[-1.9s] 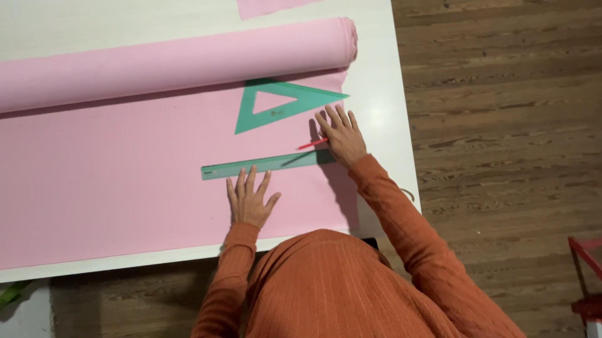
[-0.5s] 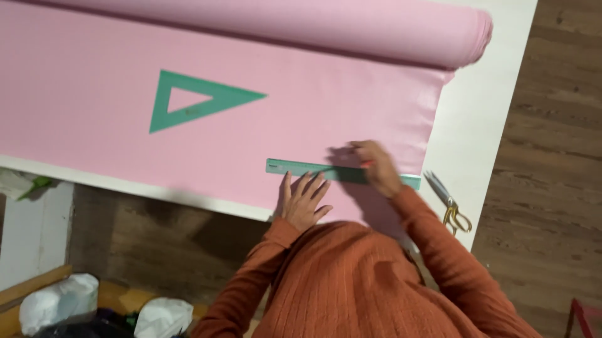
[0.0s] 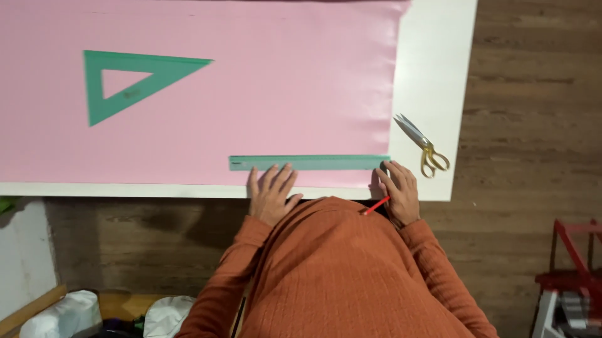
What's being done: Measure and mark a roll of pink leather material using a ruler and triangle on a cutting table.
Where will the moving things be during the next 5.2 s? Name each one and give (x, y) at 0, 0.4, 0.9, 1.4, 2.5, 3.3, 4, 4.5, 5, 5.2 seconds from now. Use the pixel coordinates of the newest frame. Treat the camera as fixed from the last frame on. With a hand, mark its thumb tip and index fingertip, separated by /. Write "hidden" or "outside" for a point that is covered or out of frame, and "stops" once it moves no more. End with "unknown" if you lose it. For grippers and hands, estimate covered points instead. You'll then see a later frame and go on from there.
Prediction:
green straight ruler: (309, 163) (314, 165) (313, 164) (311, 166) (321, 165) (327, 164) (326, 164) (321, 169) stops
red pencil: (379, 204) (388, 214) (387, 214) (386, 216) (316, 125) (269, 148) (270, 148) (285, 130) stops
left hand: (302, 196)/(295, 172) (305, 198)/(298, 171) (298, 194)/(292, 172) (297, 194)/(291, 173) (285, 210)/(296, 173) (282, 203)/(294, 182) (281, 203)/(294, 182) (272, 209)/(269, 175) (269, 201)/(260, 173) (269, 200)/(261, 173)
right hand: (380, 184)/(378, 169) (389, 191)/(388, 174) (387, 189)/(388, 174) (385, 191)/(388, 175) (319, 124)/(325, 130) (253, 150)/(265, 147) (255, 149)/(265, 146) (271, 125)/(281, 128) stops

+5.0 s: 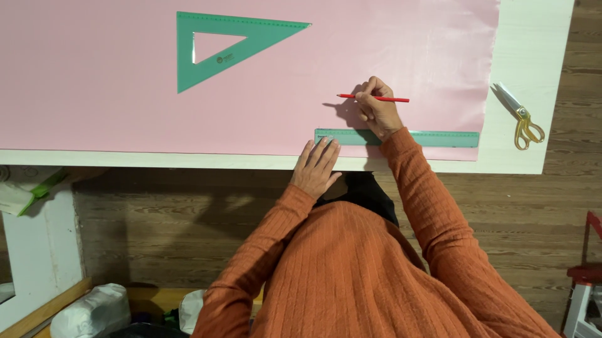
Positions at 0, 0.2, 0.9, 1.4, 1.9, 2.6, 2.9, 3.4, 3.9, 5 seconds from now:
green straight ruler: (397, 138) (397, 138) (398, 139) (397, 138) (395, 137) (394, 134) (394, 134) (394, 137) (395, 139) (385, 141)
red pencil: (373, 98) (374, 97) (375, 98) (359, 111) (348, 123) (349, 120) (348, 117) (356, 112) (381, 100) (398, 126)
left hand: (341, 175)/(338, 145) (340, 174)/(338, 145) (340, 173)/(337, 144) (339, 173)/(337, 144) (339, 171)/(336, 144) (336, 170)/(336, 143) (336, 168)/(336, 141) (333, 170)/(336, 141) (336, 169)/(333, 142) (267, 76)/(253, 51)
right hand: (357, 93)/(370, 96) (358, 93)/(371, 96) (359, 93)/(371, 96) (343, 112)/(349, 109) (330, 125)/(342, 121) (331, 123)/(344, 120) (331, 120)/(343, 118) (338, 112)/(350, 113) (382, 80)/(363, 91) (397, 153)/(398, 127)

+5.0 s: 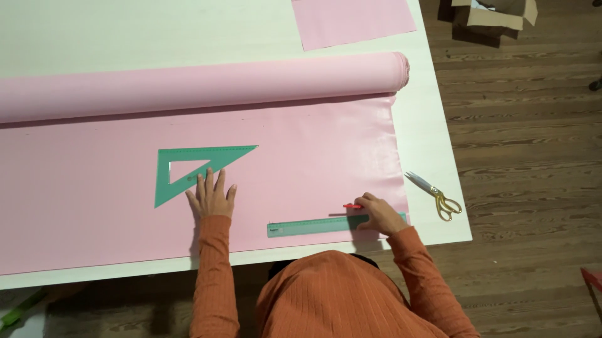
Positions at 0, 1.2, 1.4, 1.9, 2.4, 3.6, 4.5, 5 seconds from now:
green straight ruler: (337, 224) (250, 177) (234, 158) (234, 158) (234, 158) (234, 158) (263, 158) (268, 158)
green triangle set square: (190, 168) (117, 179) (113, 168) stops
red pencil: (355, 206) (279, 184) (286, 176) (342, 168) (341, 170) (339, 172) (342, 175) (341, 179)
left hand: (235, 186)/(222, 169) (195, 173)/(184, 162) (203, 175)/(194, 162) (199, 176)/(190, 159) (197, 172)/(188, 155) (201, 172)/(190, 155) (269, 171)/(264, 129) (271, 175)/(267, 130)
right hand: (360, 229)/(355, 206) (275, 195)/(275, 180) (283, 182)/(283, 174) (337, 173)/(344, 168) (338, 173)/(346, 168) (335, 176)/(343, 171) (338, 178)/(345, 172) (337, 182)/(344, 175)

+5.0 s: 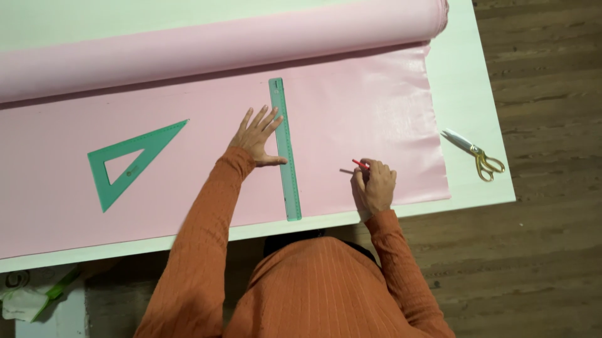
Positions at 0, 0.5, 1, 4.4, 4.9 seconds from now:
red pencil: (361, 165) (363, 170) (476, 181) hidden hidden
right hand: (357, 168)/(364, 161) (361, 172)/(367, 164) (506, 160)/(479, 132) unknown

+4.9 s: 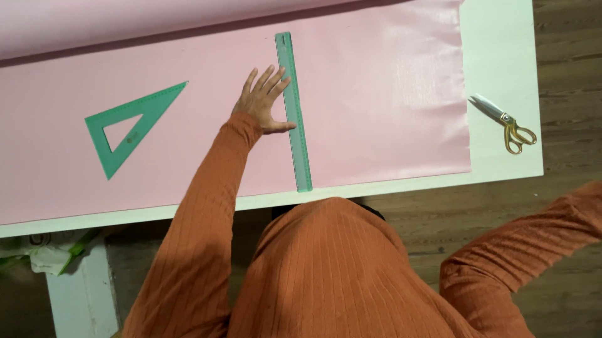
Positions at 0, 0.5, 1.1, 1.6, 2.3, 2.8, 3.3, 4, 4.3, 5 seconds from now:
green straight ruler: (293, 112) (290, 116) (287, 119) (287, 120) (293, 117) (266, 134) (243, 170) (247, 168) (247, 168) (257, 163)
green triangle set square: (126, 128) (126, 128) (126, 128) (126, 128) (126, 128) (126, 128) (126, 128) (126, 128) (136, 118) (137, 138)
red pencil: hidden hidden (308, 61) (301, 64) (358, 214) (401, 193) (397, 164) (375, 183) (336, 205) (334, 200)
left hand: (295, 132)/(289, 80) (292, 135)/(286, 83) (290, 137)/(285, 87) (290, 138)/(284, 89) (295, 135)/(289, 85) (269, 149)/(255, 104) (234, 183)/(210, 171) (183, 173)/(169, 159) (145, 160)/(136, 144) (246, 178)/(230, 159)

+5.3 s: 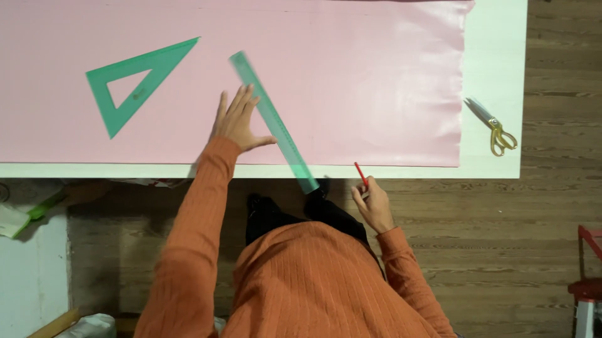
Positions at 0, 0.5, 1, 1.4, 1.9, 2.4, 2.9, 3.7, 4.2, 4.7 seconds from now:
green straight ruler: (274, 122) (300, 101) (299, 97) (299, 97) (301, 96) (300, 96) (300, 95) (297, 98) (300, 99) (302, 98)
red pencil: (362, 177) (381, 181) (370, 172) (371, 169) (371, 169) (373, 164) (377, 133) (324, 48) (329, 122) (332, 204)
left hand: (276, 140)/(254, 96) (297, 125)/(297, 74) (296, 126)/(299, 67) (298, 126)/(299, 67) (299, 125)/(299, 66) (298, 125)/(300, 66) (297, 125)/(299, 67) (296, 129)/(298, 75) (298, 129)/(299, 73) (303, 125)/(302, 68)
right hand: (352, 188)/(365, 191) (366, 189)/(377, 196) (353, 179)/(365, 187) (354, 176)/(365, 185) (354, 177)/(364, 185) (368, 167)/(359, 178) (363, 137)/(357, 145) (320, 43)/(320, 43) (324, 119)/(325, 120) (326, 200)/(329, 199)

